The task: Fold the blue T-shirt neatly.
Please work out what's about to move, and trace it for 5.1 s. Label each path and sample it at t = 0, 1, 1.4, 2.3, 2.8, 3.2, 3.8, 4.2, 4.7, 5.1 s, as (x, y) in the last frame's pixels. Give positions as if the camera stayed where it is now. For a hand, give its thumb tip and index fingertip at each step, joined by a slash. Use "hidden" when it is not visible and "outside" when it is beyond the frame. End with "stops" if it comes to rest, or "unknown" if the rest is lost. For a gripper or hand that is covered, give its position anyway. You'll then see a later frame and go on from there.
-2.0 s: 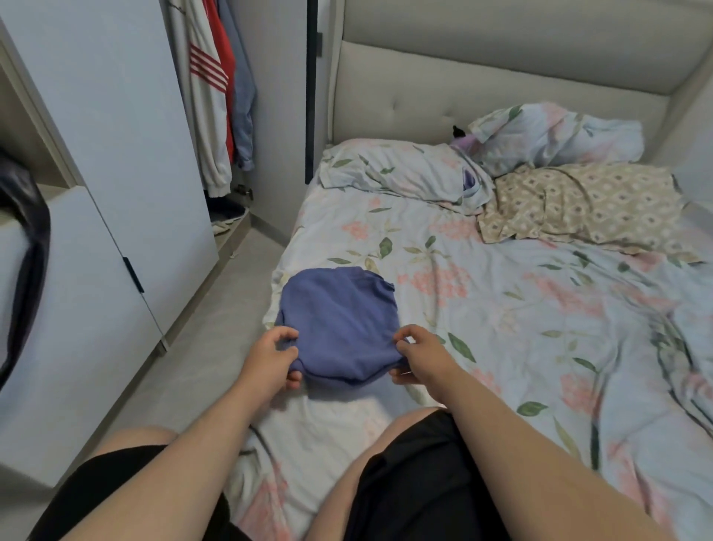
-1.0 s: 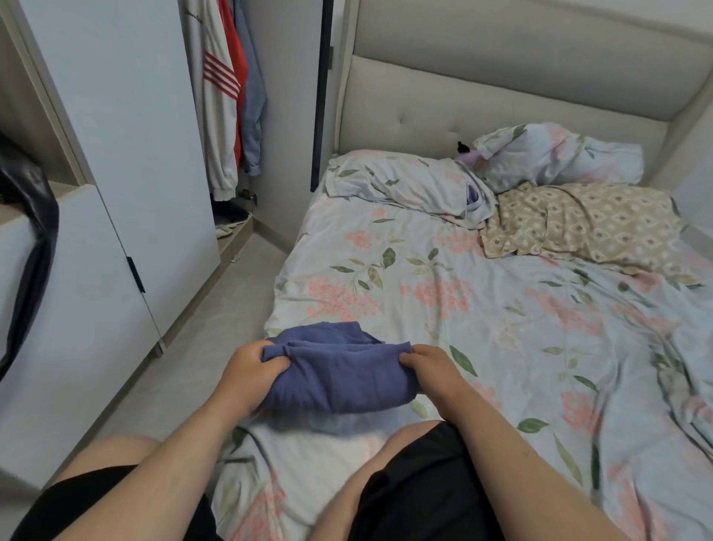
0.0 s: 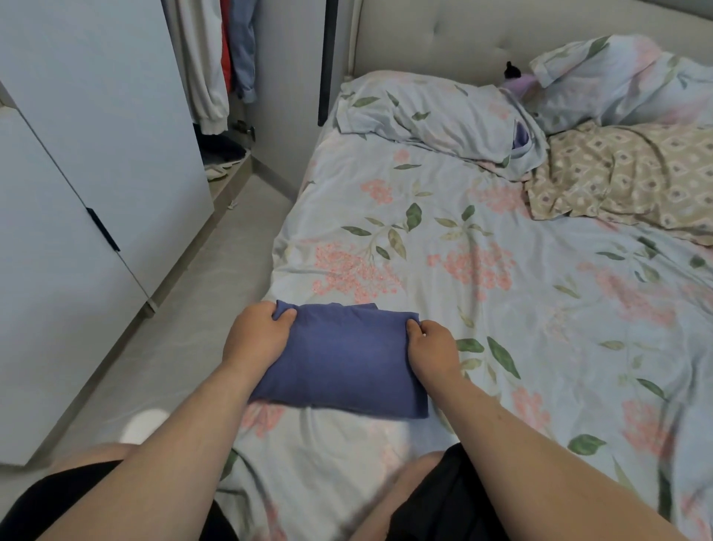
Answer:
blue T-shirt: (343, 360) (342, 361) (345, 366) (342, 297) (225, 97) outside hidden outside outside outside
left hand: (286, 308)/(280, 331) (296, 360)/(294, 351) (307, 362)/(299, 353) (301, 282)/(302, 264) (154, 67)/(161, 61) outside unknown
right hand: (415, 320)/(417, 345) (400, 362)/(404, 369) (396, 364)/(399, 362) (392, 298)/(397, 290) (307, 96)/(307, 80) outside unknown

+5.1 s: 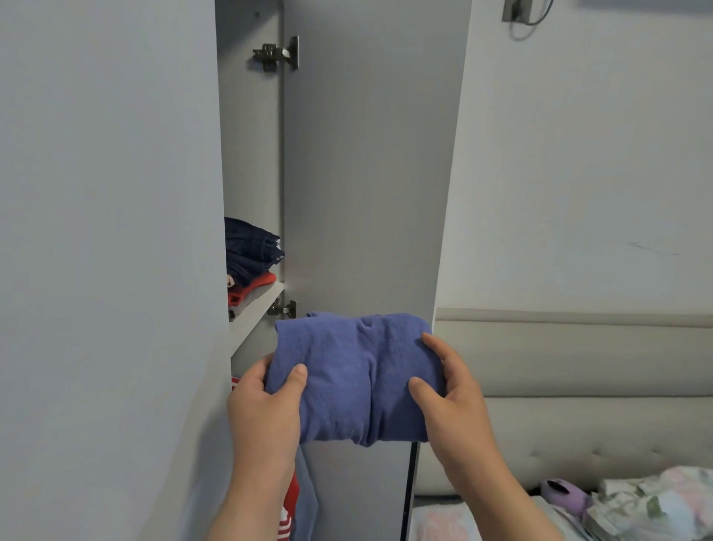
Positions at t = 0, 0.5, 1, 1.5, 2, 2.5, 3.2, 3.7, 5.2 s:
blue T-shirt: (355, 378) (329, 303) (270, 196) (216, 224) (212, 218) (209, 224) (226, 229) stops
left hand: (299, 365)/(298, 363) (295, 300)/(295, 286) (232, 195)/(238, 194) (191, 221)/(182, 223) (227, 209)/(197, 202) (233, 222)/(203, 218) (287, 328)/(283, 326) (285, 380)/(271, 385) outside
right hand: (412, 381)/(417, 334) (356, 310)/(366, 269) (303, 208)/(307, 186) (255, 224)/(242, 215) (232, 205)/(217, 204) (232, 221)/(226, 229) (292, 302)/(286, 291) (289, 375)/(282, 358) (340, 510)/(326, 491)

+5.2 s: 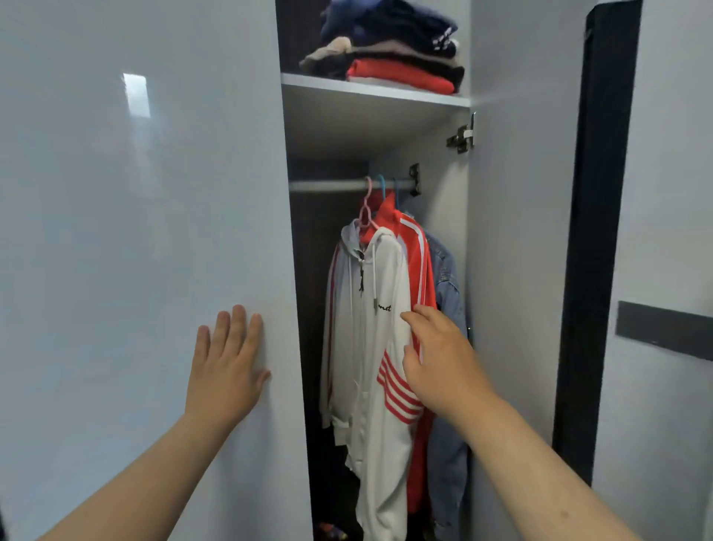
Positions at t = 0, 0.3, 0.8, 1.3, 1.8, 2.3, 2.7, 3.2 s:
white wardrobe door with long black handle: (529, 257) (529, 257) (506, 205) (417, 229) (402, 258) (397, 290) (396, 297) (397, 298)
left hand: (262, 382)/(249, 322) (252, 399)/(251, 330) (252, 386)/(248, 324) (252, 389)/(251, 326) (277, 365)/(251, 314) stops
right hand: (409, 344)/(401, 310) (536, 309)/(513, 286) (520, 293)/(537, 261) (351, 310)/(373, 276) (335, 351)/(348, 299) (322, 360)/(338, 304) (320, 362)/(337, 310) (322, 363)/(338, 313)

